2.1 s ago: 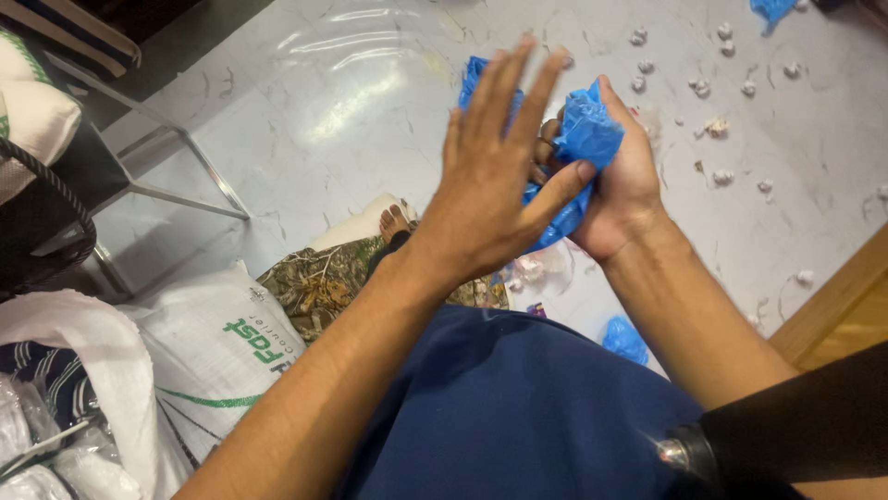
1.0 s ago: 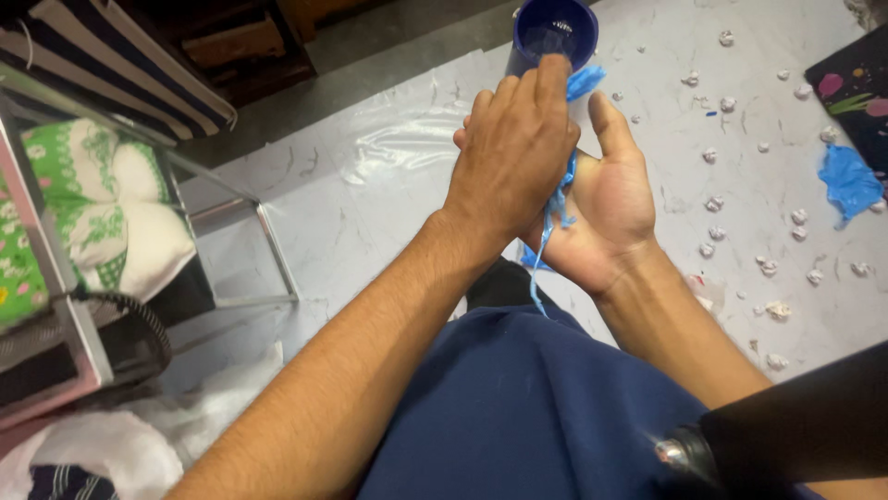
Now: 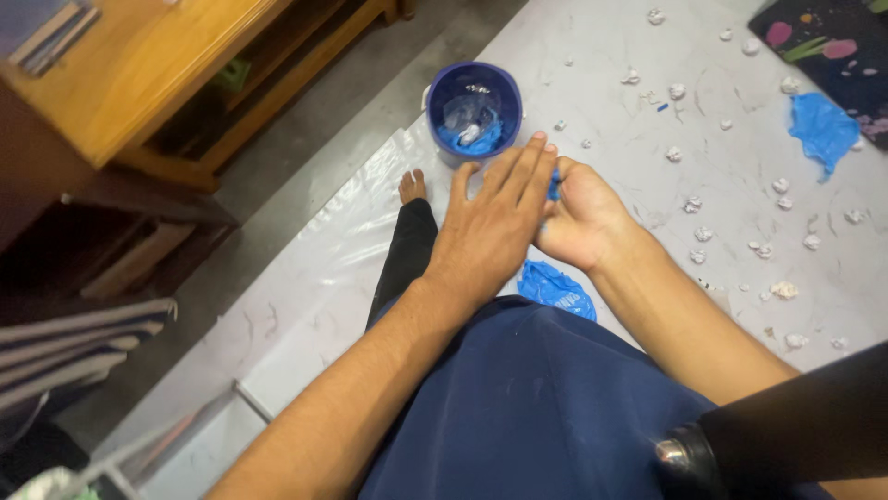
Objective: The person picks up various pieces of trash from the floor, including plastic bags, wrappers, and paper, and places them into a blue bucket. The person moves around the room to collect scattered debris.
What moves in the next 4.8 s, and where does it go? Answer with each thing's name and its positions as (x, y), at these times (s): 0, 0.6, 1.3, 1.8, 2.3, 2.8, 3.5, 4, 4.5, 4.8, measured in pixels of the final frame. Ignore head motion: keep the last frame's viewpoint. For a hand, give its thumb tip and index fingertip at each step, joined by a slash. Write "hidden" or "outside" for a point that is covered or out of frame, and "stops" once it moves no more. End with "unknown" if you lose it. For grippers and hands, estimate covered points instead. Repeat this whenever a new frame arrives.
crumpled blue plastic bag: (554, 185) (484, 105) (479, 112) (468, 125) stops
left hand: (537, 207)/(548, 145) (440, 5)/outside (461, 31)/(478, 23) (463, 75)/(475, 54) (464, 36)/(471, 25) (518, 50)/(532, 46) (510, 149)/(523, 153) (527, 278)/(537, 279) (535, 308)/(537, 307) (514, 290)/(516, 289)
right hand: (530, 155)/(508, 149) (468, 3)/(467, 1) (497, 25)/(489, 41) (535, 48)/(525, 61) (570, 37)/(556, 45) (580, 81)/(566, 88) (521, 233)/(518, 230) (531, 358)/(528, 347) (538, 360)/(535, 353) (513, 336)/(521, 331)

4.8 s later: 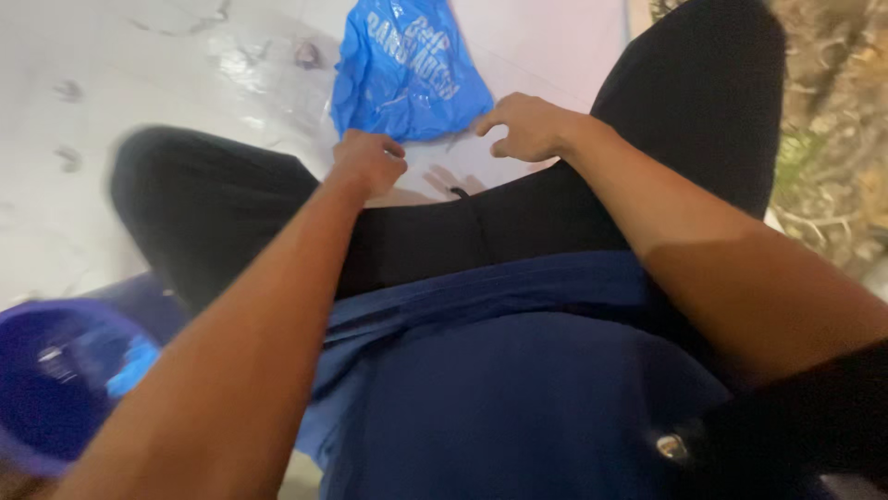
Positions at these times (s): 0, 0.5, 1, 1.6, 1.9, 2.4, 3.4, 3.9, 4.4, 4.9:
blue plastic bag with white lettering: (407, 69) (392, 61) (416, 126) hidden hidden hidden hidden hidden hidden outside
left hand: (402, 165)/(399, 157) (393, 148)/(377, 132) (404, 122)/(394, 89) unknown
right hand: (494, 153)/(478, 134) (449, 106)/(434, 90) (421, 115)/(468, 55) unknown

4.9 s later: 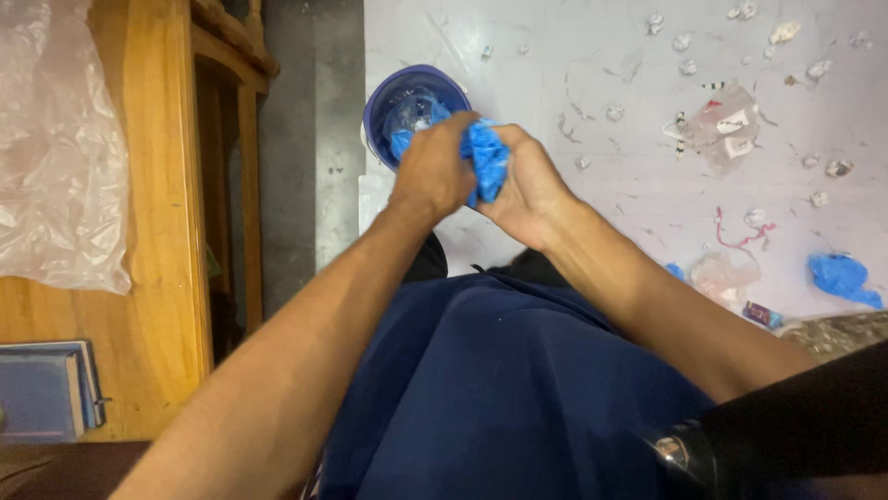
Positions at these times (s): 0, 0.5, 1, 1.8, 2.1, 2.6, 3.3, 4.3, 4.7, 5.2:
blue plastic bag with white lettering: (486, 157) (435, 133) (415, 130) (432, 121) stops
left hand: (469, 162)/(473, 120) (414, 138)/(409, 99) (390, 114)/(395, 99) (465, 172)/(472, 140) (590, 230)/(605, 204) (799, 363)/(818, 347) outside (830, 310)/(837, 308) (729, 286)/(753, 282) (715, 284)/(754, 270)
right hand: (483, 125)/(461, 131) (438, 120)/(429, 108) (451, 116)/(447, 102) (527, 172)/(511, 168) (630, 256)/(612, 241) (815, 399)/(799, 378) outside (794, 346)/(789, 336) (724, 309)/(723, 306) (715, 304)/(716, 313)

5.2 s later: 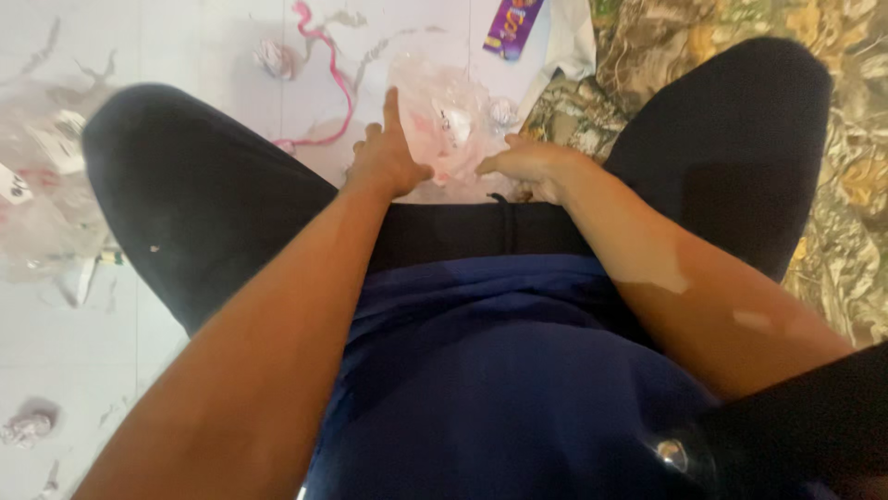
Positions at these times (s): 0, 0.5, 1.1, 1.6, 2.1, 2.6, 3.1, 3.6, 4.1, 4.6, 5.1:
translucent pinkish plastic bag: (444, 125) (463, 132) hidden hidden hidden hidden hidden hidden hidden hidden hidden
left hand: (428, 179)/(389, 87) (434, 141)/(420, 88) unknown
right hand: (479, 169)/(507, 139) (494, 103)/(535, 121) unknown

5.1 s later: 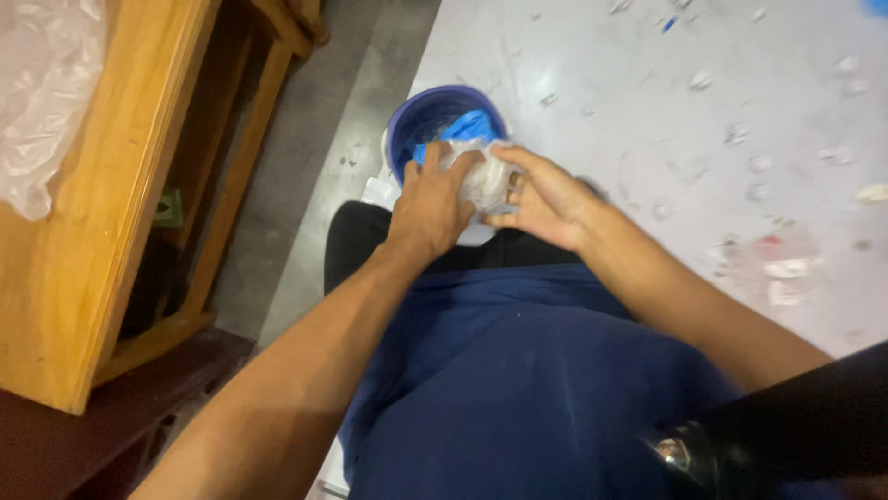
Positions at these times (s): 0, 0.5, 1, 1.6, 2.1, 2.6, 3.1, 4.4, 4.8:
translucent pinkish plastic bag: (480, 178) (441, 140) (463, 144) (427, 138) (427, 138) (427, 138) (427, 138) hidden hidden
left hand: (461, 212)/(477, 153) (426, 149)/(436, 135) (450, 153)/(457, 133) (427, 173)/(437, 142) (522, 245)/(579, 209) (716, 475)/(767, 476) outside outside outside
right hand: (499, 147)/(480, 153) (450, 173)/(478, 138) (467, 184)/(471, 156) (465, 218)/(473, 183) (575, 353)/(619, 301) outside outside outside outside

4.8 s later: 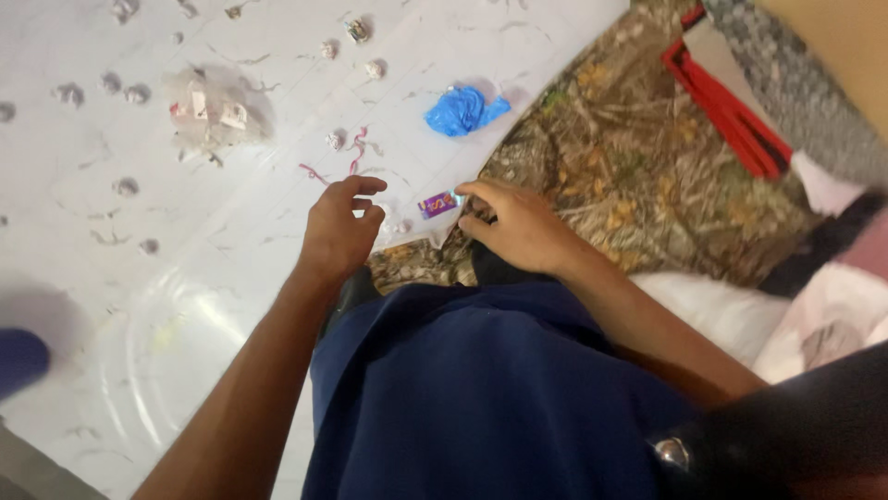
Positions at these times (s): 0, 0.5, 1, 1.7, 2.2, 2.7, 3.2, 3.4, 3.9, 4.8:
torn blue plastic bag: (461, 111) (461, 111) (461, 111) (461, 111) (458, 108) (453, 167) (527, 208) (557, 204) (599, 229) outside
left hand: (374, 213)/(379, 189) (525, 159)/(520, 137) (483, 156)/(479, 143) (441, 146)/(434, 139) (439, 151)/(429, 143) (432, 140)/(394, 157) (539, 183)/(489, 180) (561, 196)/(503, 164) (585, 243)/(547, 221) outside
right hand: (463, 225)/(460, 190) (599, 176)/(581, 150) (508, 159)/(501, 146) (466, 154)/(454, 130) (459, 150)/(454, 133) (479, 145)/(482, 145) (544, 191)/(524, 195) (586, 114)/(554, 113) (620, 209)/(541, 235) outside

